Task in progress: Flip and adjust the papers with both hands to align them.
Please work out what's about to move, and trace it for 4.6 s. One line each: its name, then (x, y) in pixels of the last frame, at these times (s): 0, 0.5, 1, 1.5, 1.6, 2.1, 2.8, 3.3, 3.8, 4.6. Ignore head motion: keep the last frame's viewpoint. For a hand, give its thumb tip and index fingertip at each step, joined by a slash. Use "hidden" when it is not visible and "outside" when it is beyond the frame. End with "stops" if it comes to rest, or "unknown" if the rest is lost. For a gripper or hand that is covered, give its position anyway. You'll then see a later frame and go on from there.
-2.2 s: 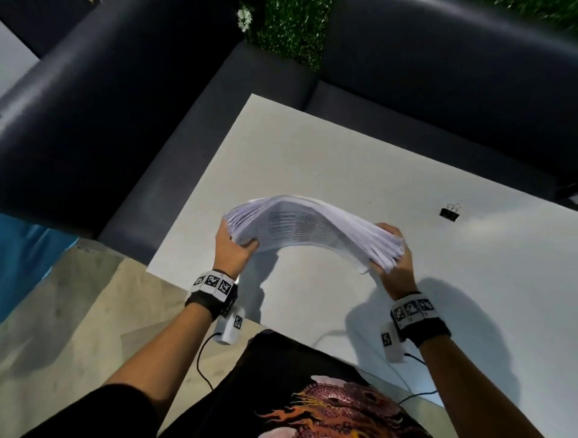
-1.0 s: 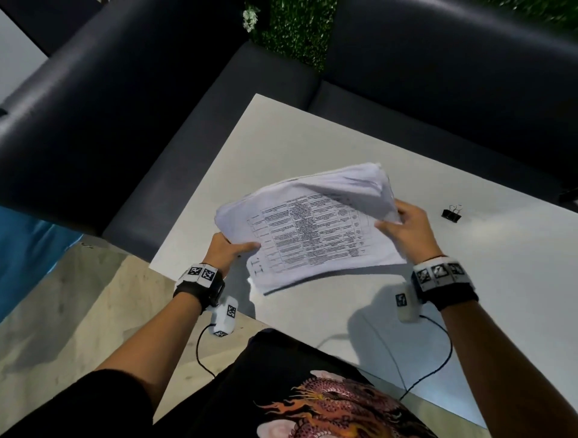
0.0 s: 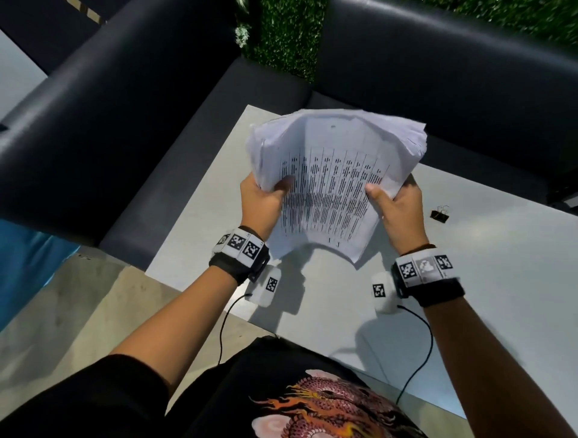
stack of printed white papers: (331, 185) (320, 194) (310, 204) (308, 227) (310, 225) (317, 235) (315, 199) (305, 224) (302, 221) (321, 247)
left hand: (291, 183)/(288, 173) (271, 194)/(269, 163) (271, 191)/(266, 176) (249, 220)/(246, 210) (248, 222)/(245, 214) (278, 208)/(275, 204) (265, 204)/(260, 196) (254, 232)/(239, 215) (236, 221)/(225, 200) (288, 245)/(284, 200)
right hand: (367, 185)/(374, 171) (355, 214)/(355, 210) (336, 220)/(342, 218) (346, 211)/(345, 204) (348, 213)/(347, 205) (353, 214)/(350, 206) (368, 215)/(373, 199) (353, 247)/(358, 233) (363, 240)/(363, 230) (350, 206)/(337, 200)

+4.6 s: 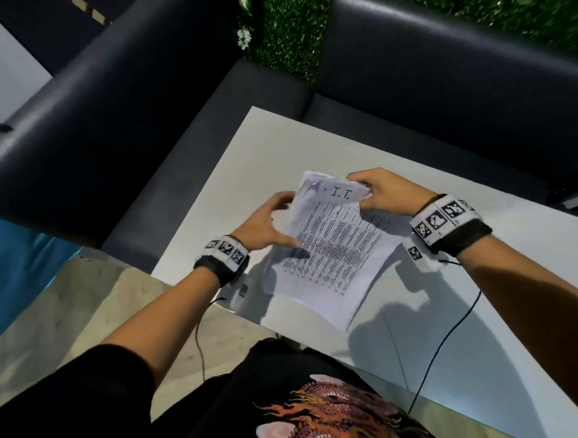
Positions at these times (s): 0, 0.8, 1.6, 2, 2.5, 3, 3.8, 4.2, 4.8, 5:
stack of printed white papers: (331, 247) (331, 224) (332, 185) (319, 209) (324, 207) (326, 202) (321, 206) (318, 259) (320, 264) (320, 264)
left hand: (297, 246)/(293, 201) (300, 208)/(293, 204) (309, 185)/(293, 167) (287, 198)/(278, 177) (283, 173)/(282, 164) (282, 165)/(278, 160) (285, 190)/(279, 166) (292, 212)/(291, 189) (298, 223)/(298, 204) (312, 217)/(309, 206)
right hand: (360, 207)/(348, 201) (362, 210)/(368, 193) (364, 186)/(375, 168) (352, 223)/(360, 199) (368, 206)/(375, 180) (383, 175)/(384, 161) (370, 205)/(367, 184) (362, 226)/(357, 200) (350, 221)/(346, 213) (350, 219)/(343, 211)

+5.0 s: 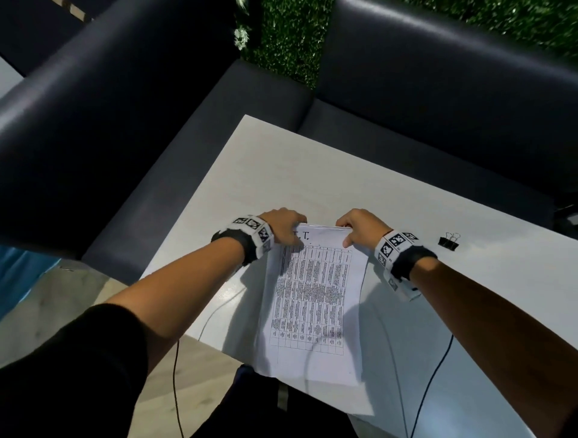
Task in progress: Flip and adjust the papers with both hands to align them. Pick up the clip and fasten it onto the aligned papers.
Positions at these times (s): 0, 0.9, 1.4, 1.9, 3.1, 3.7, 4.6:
black binder clip: (448, 243) (443, 242) (382, 234) (318, 228) (312, 229) (320, 225) (319, 221)
left hand: (303, 245)/(301, 231) (303, 237)/(301, 228) (300, 239)/(298, 230) (298, 243)/(298, 237) (301, 248)/(309, 233) (300, 243)/(302, 224) (290, 224)/(291, 226)
right hand: (346, 247)/(338, 238) (449, 245)/(448, 235) (392, 237)/(392, 232) (324, 232)/(321, 218) (330, 225)/(333, 232) (324, 228)/(315, 208) (323, 248)/(317, 222)

